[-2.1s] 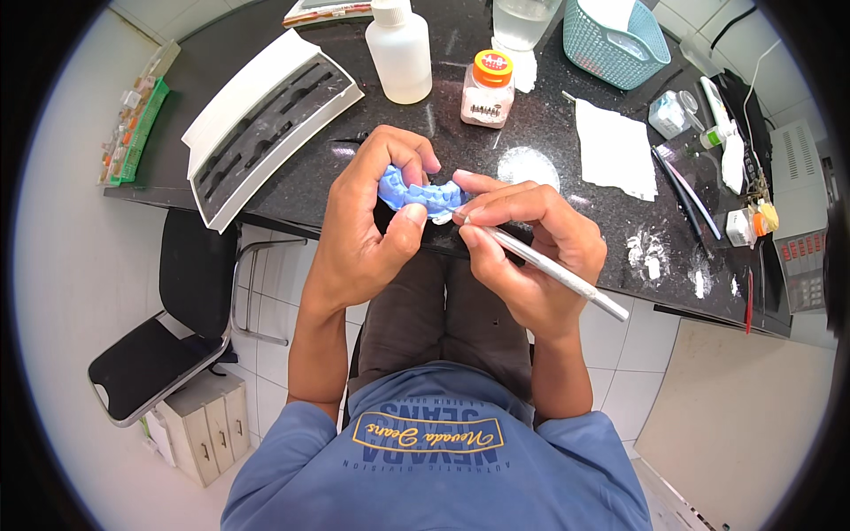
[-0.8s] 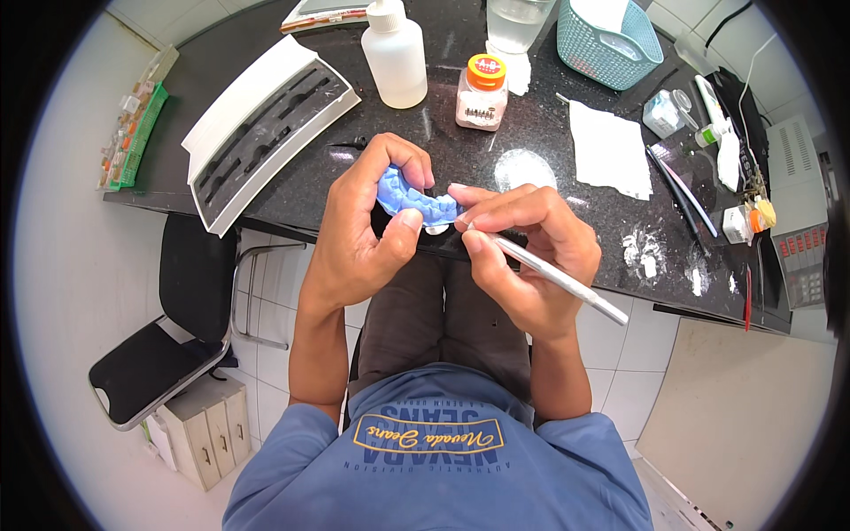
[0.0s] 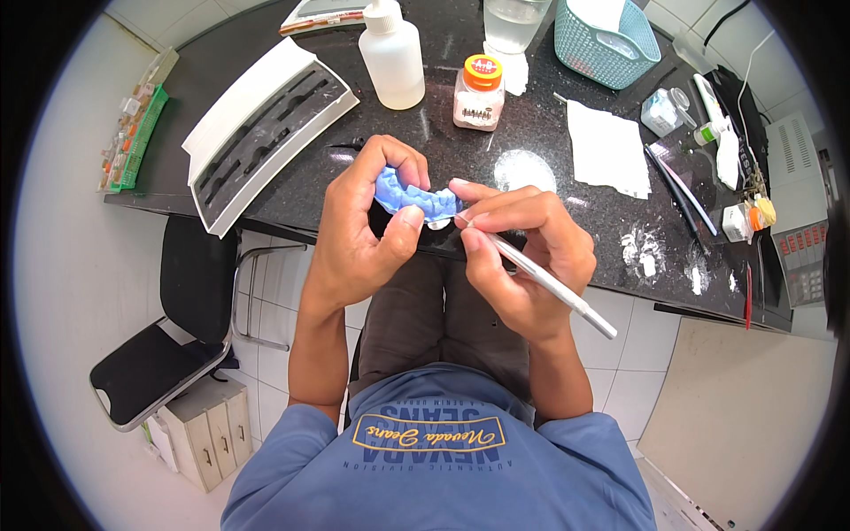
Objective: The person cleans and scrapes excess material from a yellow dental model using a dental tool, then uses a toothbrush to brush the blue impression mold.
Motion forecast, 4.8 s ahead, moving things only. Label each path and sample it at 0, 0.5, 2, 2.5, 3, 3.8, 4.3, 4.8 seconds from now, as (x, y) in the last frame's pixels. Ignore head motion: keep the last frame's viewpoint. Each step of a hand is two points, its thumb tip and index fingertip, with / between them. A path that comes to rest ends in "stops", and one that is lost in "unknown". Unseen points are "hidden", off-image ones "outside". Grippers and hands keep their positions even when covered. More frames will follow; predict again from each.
blue dental model: (414, 199) (417, 197) (420, 200) (418, 203) (414, 206) (408, 193) (417, 175) (418, 174)
left hand: (419, 216)/(410, 179) (440, 216)/(413, 166) (438, 218)/(413, 191) (432, 219)/(410, 192) (425, 225)/(406, 196) (429, 221)/(402, 152) (434, 199)/(408, 108) (435, 202)/(411, 110)

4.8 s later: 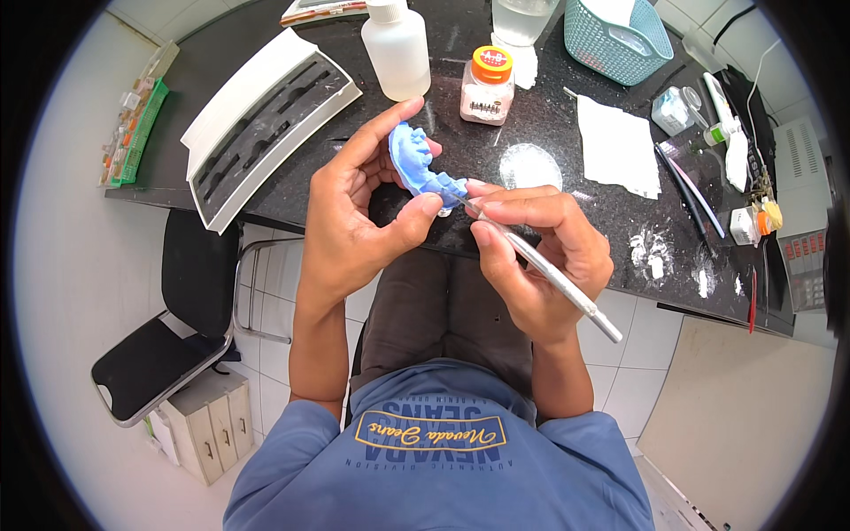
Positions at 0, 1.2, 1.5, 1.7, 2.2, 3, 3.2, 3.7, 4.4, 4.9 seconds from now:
blue dental model: (422, 170) (423, 164) (427, 170) (432, 172) (435, 173) (433, 177) (433, 177) (432, 180) (431, 181) (448, 179)
left hand: (440, 199)/(416, 103) (447, 199)/(407, 95) (455, 200)/(412, 112) (457, 200)/(419, 121) (459, 198)/(424, 141) (453, 203)/(419, 141) (452, 205)/(419, 138) (452, 207)/(422, 133) (449, 216)/(419, 129) (449, 195)/(455, 140)

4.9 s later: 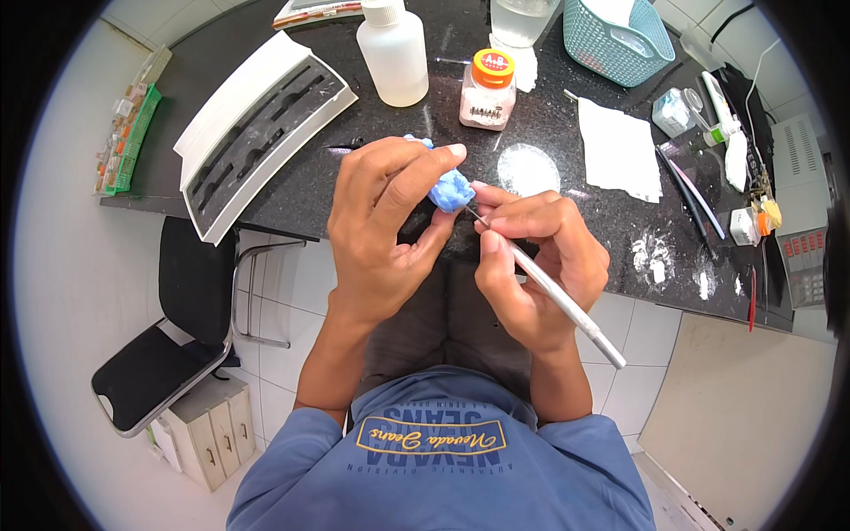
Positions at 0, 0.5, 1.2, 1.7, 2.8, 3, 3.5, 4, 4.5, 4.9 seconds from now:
blue dental model: (448, 187) (446, 193) (441, 190) (437, 187) (430, 188) (431, 189) (432, 188) (436, 189) stops
left hand: (449, 203)/(455, 148) (441, 204)/(460, 162) (447, 207)/(446, 151) (449, 208)/(437, 143) (440, 217)/(435, 141) (440, 217)/(437, 142) (441, 216)/(437, 139) (449, 212)/(435, 134) (445, 208)/(438, 151) (442, 206)/(448, 158)

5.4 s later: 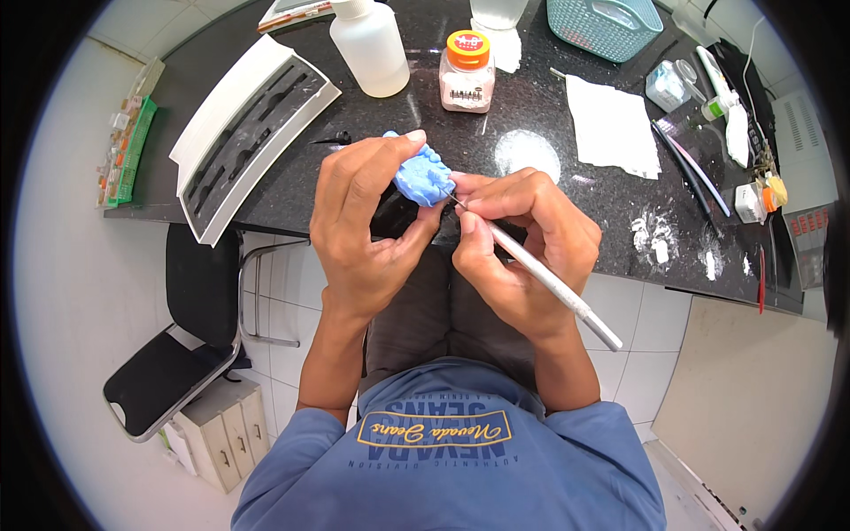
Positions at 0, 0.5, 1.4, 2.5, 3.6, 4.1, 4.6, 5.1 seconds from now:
blue dental model: (424, 177) (420, 177) (415, 177) (418, 178) (413, 176) stops
left hand: (437, 194)/(415, 137) (439, 196)/(412, 137) (434, 200)/(409, 130) (434, 199)/(406, 156) (439, 198)/(402, 146) (438, 198)/(404, 137) (434, 212)/(397, 133) (434, 214)/(403, 125)

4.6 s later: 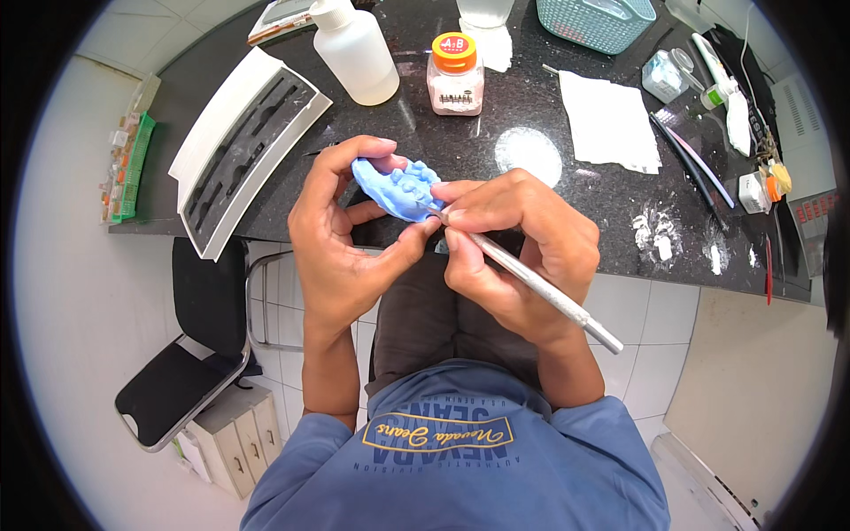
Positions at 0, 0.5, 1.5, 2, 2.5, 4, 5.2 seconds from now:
blue dental model: (398, 189) (401, 188) (400, 187) (397, 187) (396, 186) (335, 279) (224, 362)
silver scalpel: (527, 276) (532, 270) (531, 278) (524, 280) (522, 281) (767, 261) (520, 365)
red-handled toothbrush: (769, 260) (769, 260) (769, 260) (769, 260) (769, 260) (773, 230) (457, 301)
left hand: (429, 219)/(387, 142) (429, 221)/(393, 133) (431, 210)/(383, 159) (434, 209)/(381, 152) (436, 208)/(380, 153) (377, 318)/(277, 210) (244, 379)/(180, 325)
right hand: (453, 231)/(464, 219) (462, 224)/(469, 219) (459, 219)/(472, 215) (456, 219)/(466, 213) (456, 219)/(466, 212) (767, 243)/(775, 237) (506, 336)/(465, 302)

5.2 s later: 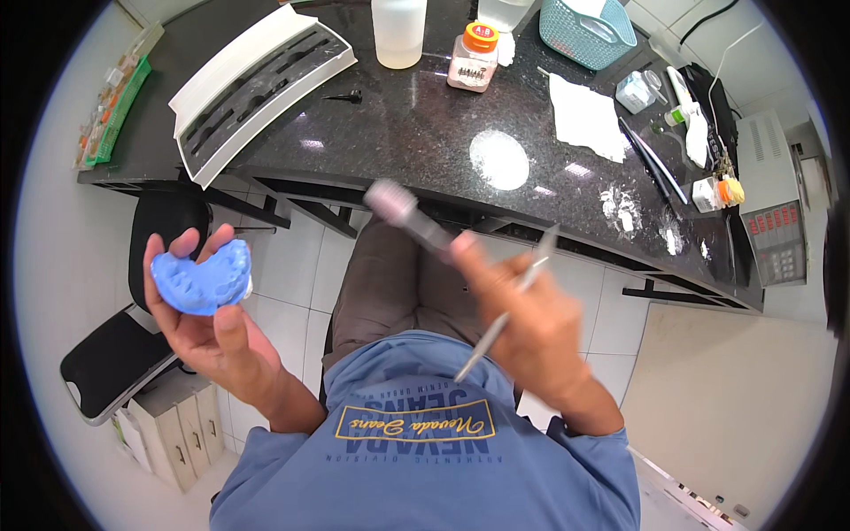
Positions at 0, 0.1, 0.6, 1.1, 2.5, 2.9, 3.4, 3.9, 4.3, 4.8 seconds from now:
blue dental model: (202, 281) (191, 291) (204, 279) (222, 270) (331, 314) (306, 296) (298, 303) (300, 313) (308, 309) (428, 349)
silver scalpel: (506, 311) (580, 262) (521, 230) (465, 253) (447, 271) (413, 110) (470, 126) (570, 98) (573, 105) (489, 335)
red-handled toothbrush: (449, 247) (549, 173) (493, 163) (407, 200) (331, 236) (283, 239) (282, 245) (288, 250) (304, 245) (407, 278)
small black pointed tip: (348, 97) (348, 97) (348, 97) (348, 97) (348, 97) (348, 97) (399, 95) (526, 68) (517, 74) (517, 74)
left hand: (224, 298)/(158, 237) (213, 309)/(146, 249) (223, 299)/(157, 240) (247, 289)/(176, 225) (321, 372)/(350, 237) (313, 353)/(307, 227) (300, 361)/(300, 239) (290, 360)/(305, 248) (300, 351)/(312, 243) (423, 395)/(452, 290)
right hand: (489, 290)/(463, 241) (566, 229)/(562, 176) (514, 207)/(497, 159) (451, 241)/(412, 191) (397, 260)/(398, 235) (383, 104)/(378, 77) (427, 115)/(425, 97) (534, 86)/(542, 78) (539, 93)/(551, 77) (442, 331)/(431, 295)

